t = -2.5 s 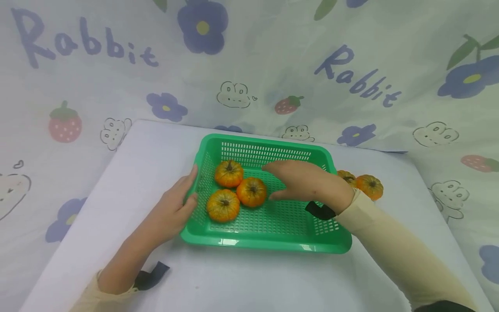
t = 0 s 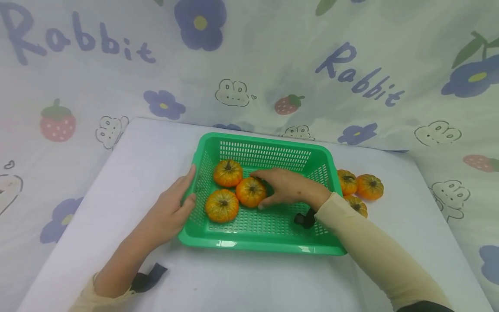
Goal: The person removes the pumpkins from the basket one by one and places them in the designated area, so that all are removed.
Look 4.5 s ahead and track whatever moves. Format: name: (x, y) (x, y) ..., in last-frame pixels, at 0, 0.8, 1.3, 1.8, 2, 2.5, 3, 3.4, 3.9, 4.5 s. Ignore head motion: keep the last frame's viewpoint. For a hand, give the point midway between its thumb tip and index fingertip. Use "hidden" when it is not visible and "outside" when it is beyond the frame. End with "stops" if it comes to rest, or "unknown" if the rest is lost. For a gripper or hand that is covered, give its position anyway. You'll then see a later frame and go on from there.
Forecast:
small orange pumpkin: (251, 192) (252, 191) (252, 191) (252, 190) (253, 190) (253, 190) (258, 186) (264, 186) (292, 183) (330, 190)

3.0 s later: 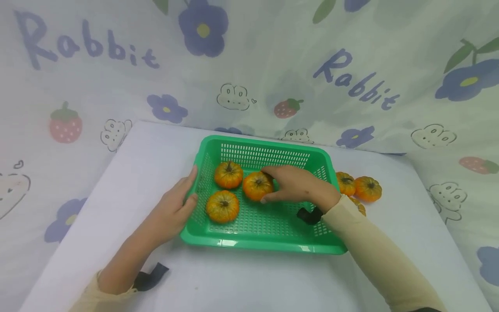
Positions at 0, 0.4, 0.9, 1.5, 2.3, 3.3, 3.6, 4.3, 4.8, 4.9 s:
small orange pumpkin: (258, 186) (264, 187) (291, 183) (327, 190) (366, 194) (387, 203) (387, 208) (382, 211) stops
right hand: (256, 187) (263, 187) (291, 185) (329, 191) (367, 198) (389, 208) (390, 212) (385, 217) stops

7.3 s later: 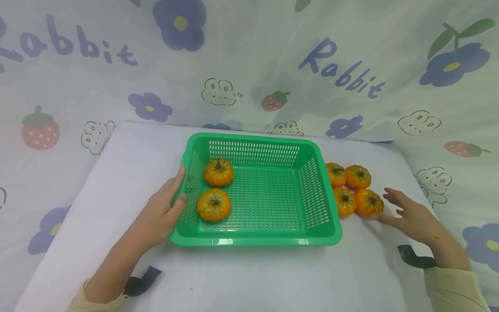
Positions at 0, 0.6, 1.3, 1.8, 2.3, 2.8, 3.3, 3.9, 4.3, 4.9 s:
right hand: (377, 204) (366, 188) (294, 169) (239, 168) (219, 172) stops

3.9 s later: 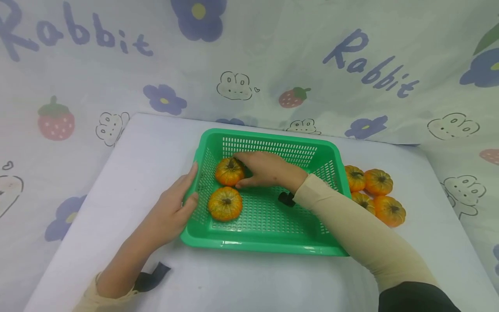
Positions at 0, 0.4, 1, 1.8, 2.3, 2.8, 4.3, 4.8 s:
small orange pumpkin with long stem: (229, 172) (230, 172) (230, 172) (230, 173) (232, 175) (243, 173) (399, 166) (414, 175)
right hand: (229, 172) (229, 172) (229, 172) (229, 173) (231, 175) (244, 173) (399, 171) (417, 180)

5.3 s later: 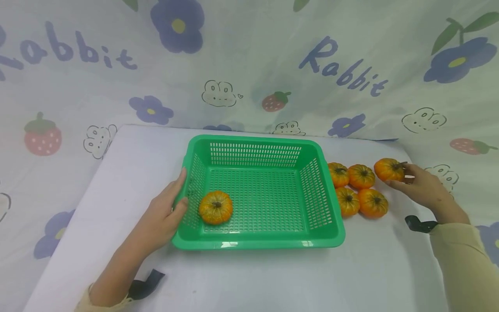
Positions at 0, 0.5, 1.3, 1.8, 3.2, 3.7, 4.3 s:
small orange pumpkin with long stem: (389, 171) (384, 174) (381, 175) stops
right hand: (395, 176) (391, 179) (388, 181) (393, 180) (275, 160) (224, 188) (209, 208)

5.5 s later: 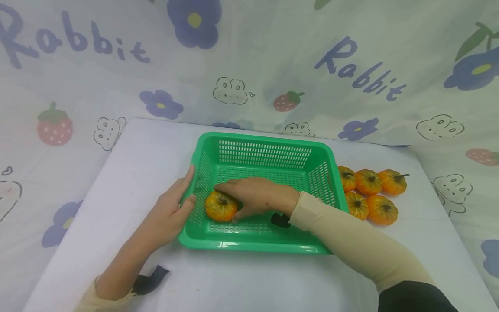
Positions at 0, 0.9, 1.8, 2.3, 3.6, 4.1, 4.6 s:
small yellow-orange pumpkin: (221, 206) (223, 206) (223, 210) (224, 211) (289, 203) (379, 188) (420, 195)
right hand: (217, 206) (218, 208) (220, 209) (220, 211) (287, 205) (377, 192) (420, 199)

